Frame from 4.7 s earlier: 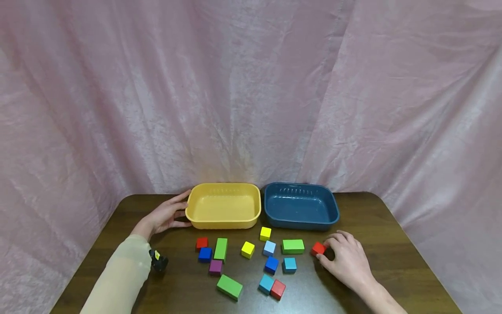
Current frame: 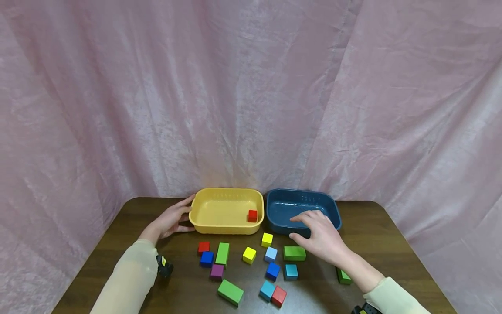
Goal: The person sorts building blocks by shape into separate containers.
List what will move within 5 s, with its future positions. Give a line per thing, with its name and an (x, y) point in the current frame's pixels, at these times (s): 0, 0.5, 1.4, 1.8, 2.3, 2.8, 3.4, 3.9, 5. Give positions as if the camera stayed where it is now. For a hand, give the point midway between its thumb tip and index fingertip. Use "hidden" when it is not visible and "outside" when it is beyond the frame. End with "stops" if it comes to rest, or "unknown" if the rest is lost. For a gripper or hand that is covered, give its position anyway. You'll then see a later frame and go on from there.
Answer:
teal cube: (291, 271) (291, 271) (291, 271) (291, 271) (291, 271) (291, 271) (290, 270) (291, 267) (288, 243)
right hand: (287, 228) (297, 237) (295, 255) (295, 266) (292, 271) (290, 270) (289, 271) (290, 267) (286, 244)

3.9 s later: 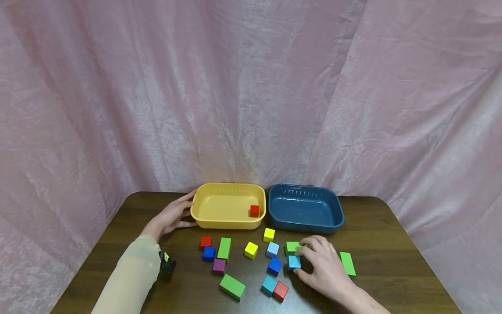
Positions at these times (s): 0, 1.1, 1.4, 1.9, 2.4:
teal cube: (293, 263) (290, 239) (288, 231) (280, 223) (276, 215)
right hand: (292, 263) (288, 240) (286, 232) (278, 223) (273, 216)

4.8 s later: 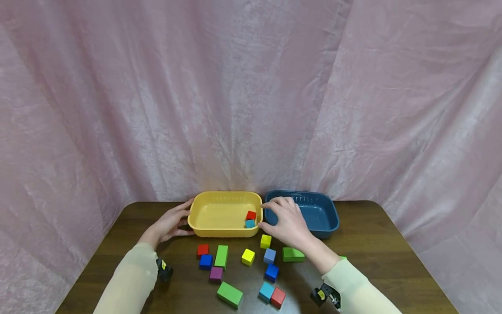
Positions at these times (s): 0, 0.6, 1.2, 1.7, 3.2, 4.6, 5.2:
right hand: (257, 215) (263, 233) unknown

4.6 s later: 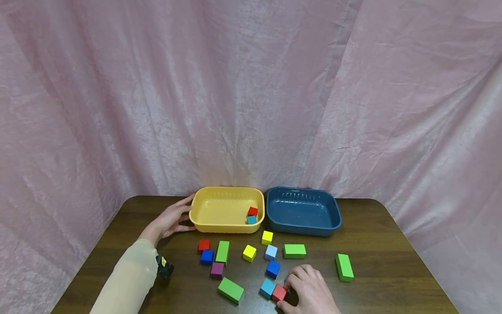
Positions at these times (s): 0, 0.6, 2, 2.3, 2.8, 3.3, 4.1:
light red cube: (279, 294) (281, 285) (282, 243) (280, 236) (276, 226) (270, 217) (260, 207)
right hand: (277, 297) (280, 288) (282, 245) (280, 239) (276, 227) (271, 218) (260, 209)

